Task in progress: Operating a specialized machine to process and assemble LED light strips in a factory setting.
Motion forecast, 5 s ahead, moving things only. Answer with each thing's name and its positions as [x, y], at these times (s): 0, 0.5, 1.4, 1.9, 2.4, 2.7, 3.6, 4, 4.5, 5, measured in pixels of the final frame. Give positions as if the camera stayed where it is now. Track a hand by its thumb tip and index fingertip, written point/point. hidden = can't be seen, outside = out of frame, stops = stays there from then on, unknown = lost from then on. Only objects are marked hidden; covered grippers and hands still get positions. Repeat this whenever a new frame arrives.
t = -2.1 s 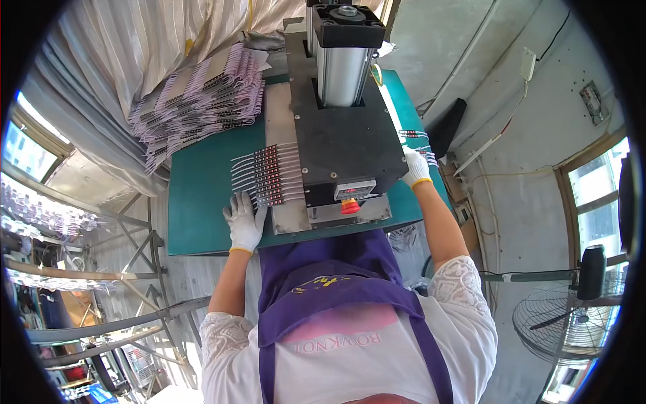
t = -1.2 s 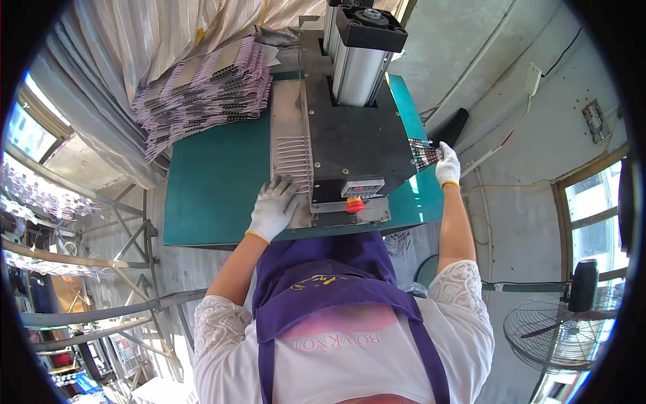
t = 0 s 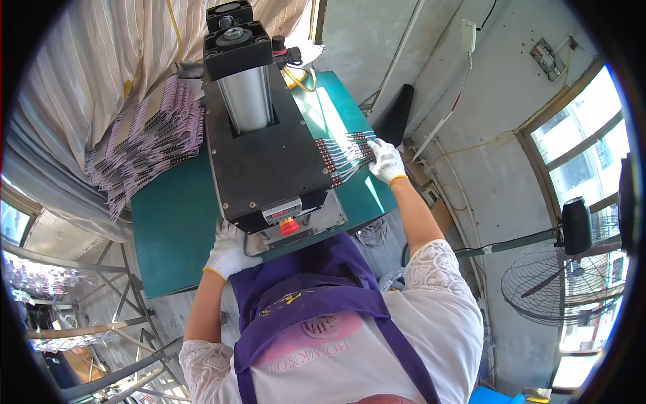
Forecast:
LED module strips with pink wires: [348, 155] [325, 158] [336, 156] [390, 226] [147, 333] [111, 398] [55, 333] [58, 351] hidden hidden
left hand: [262, 262]/[242, 226] [261, 265]/[245, 240] [251, 274]/[237, 252] [244, 280]/[235, 255] [248, 346]/[233, 313] [165, 363]/[159, 344] [78, 352]/[72, 345] [97, 357]/[93, 344] [64, 356]/[74, 356] unknown
right hand: [374, 163]/[371, 143] [340, 164]/[332, 133] [357, 151]/[361, 150] [404, 247]/[408, 246] [163, 370]/[178, 358] unknown

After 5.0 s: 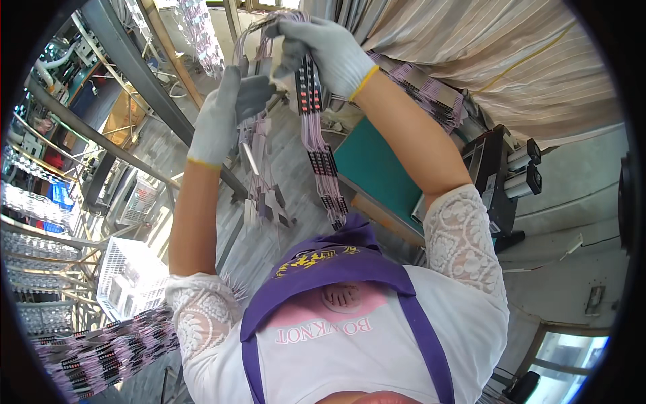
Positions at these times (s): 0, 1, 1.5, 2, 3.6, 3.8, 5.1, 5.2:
LED module strips with pink wires: [308, 91] [392, 133] [418, 149] [511, 258] [306, 187] [298, 136] [43, 158] [40, 213]
left hand: [225, 68]/[263, 82] [303, 232]/[278, 210] [397, 240]/[380, 191] [413, 262]/[422, 250] [356, 175]/[341, 117] [347, 123]/[360, 54] unknown

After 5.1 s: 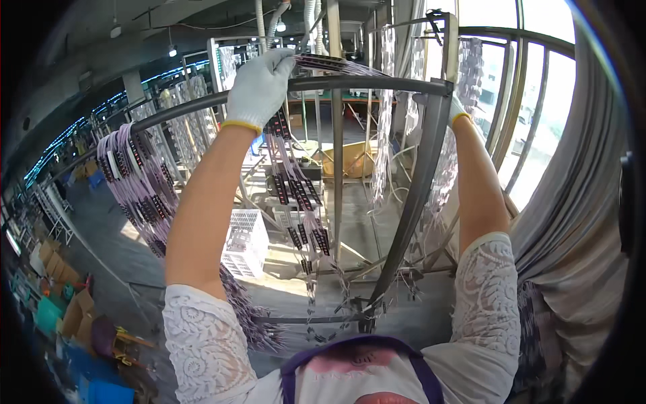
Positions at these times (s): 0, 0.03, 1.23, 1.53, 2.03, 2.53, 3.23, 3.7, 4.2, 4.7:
LED module strips with pink wires: [285, 136] [245, 155] [177, 249] [177, 249] hidden hidden hidden hidden hidden hidden
LED module strips with pink wires: hidden hidden hidden [521, 300] [537, 305] [540, 310] [487, 318] [483, 321] [514, 339] [500, 356]
left hand: [256, 78]/[253, 75] [246, 79]/[243, 76] [218, 245]/[204, 237] [192, 258]/[186, 252] [317, 304]/[313, 296] [464, 306]/[460, 302] [457, 351]/[454, 344] [459, 362]/[452, 356] [443, 318]/[447, 324] [460, 318]/[466, 319]
right hand: [384, 96]/[387, 89] [376, 106]/[379, 100] [411, 345]/[413, 346] [438, 352]/[440, 352] [549, 342]/[550, 349] [526, 331]/[526, 331] [475, 348]/[493, 337] [477, 337]/[490, 328] [543, 371]/[546, 370] [488, 393]/[494, 389]

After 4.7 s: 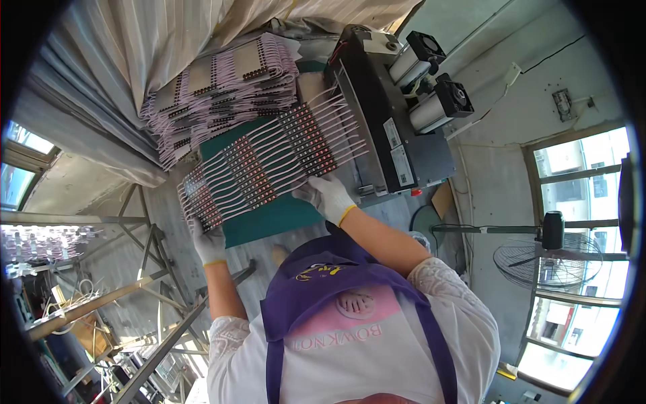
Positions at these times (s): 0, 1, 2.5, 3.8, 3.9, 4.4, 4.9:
LED module strips with pink wires: [260, 167] [278, 157] [294, 172] [266, 165] [268, 165] [265, 156] [285, 167]
left hand: [197, 216]/[199, 202] [265, 183]/[269, 171] [334, 214]/[317, 175] [280, 192]/[250, 182] [281, 193]/[251, 182] [201, 193]/[203, 187] [242, 175]/[229, 164]
right hand: [315, 176]/[310, 164] [324, 146]/[313, 144] [374, 156]/[373, 141] [391, 188]/[395, 168] [391, 188]/[395, 168] [396, 184]/[399, 169] [390, 143]/[390, 139]

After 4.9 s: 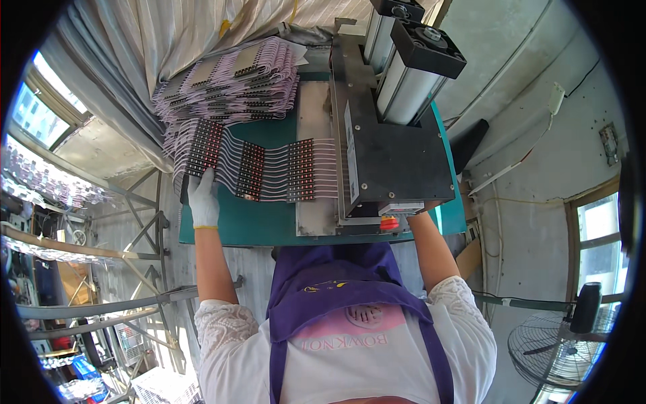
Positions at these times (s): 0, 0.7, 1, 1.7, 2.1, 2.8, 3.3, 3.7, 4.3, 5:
left hand: [210, 169]/[203, 157] [322, 243]/[317, 200] [321, 241]/[316, 200] [264, 198]/[249, 181] [186, 193]/[188, 188] [206, 174]/[202, 165] [275, 203]/[266, 198] [317, 241]/[312, 196] [312, 240]/[308, 197] [220, 190]/[203, 187]
right hand: [405, 176]/[406, 171] [427, 182]/[430, 176] [395, 241]/[396, 217] [397, 234]/[401, 213] [417, 185]/[417, 174] [412, 171]/[414, 165] [460, 183]/[456, 177] [457, 191]/[456, 177] [396, 240]/[398, 214] [417, 210]/[416, 192]

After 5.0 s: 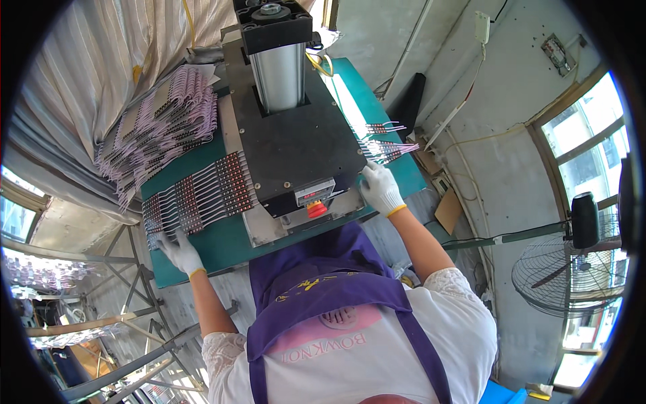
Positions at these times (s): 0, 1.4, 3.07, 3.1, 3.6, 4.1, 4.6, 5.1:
left hand: [177, 230]/[162, 233] [249, 233]/[229, 214] [202, 232]/[198, 217] [203, 231]/[199, 216] [198, 221]/[199, 216] [197, 221]/[196, 216] [206, 228]/[206, 219] [234, 206]/[238, 195]
right hand: [365, 183]/[357, 167] [415, 142]/[407, 132] [356, 217]/[352, 193] [356, 216]/[352, 192] [363, 188]/[362, 177] [357, 155]/[354, 146] [359, 157]/[356, 146] [405, 145]/[402, 138]

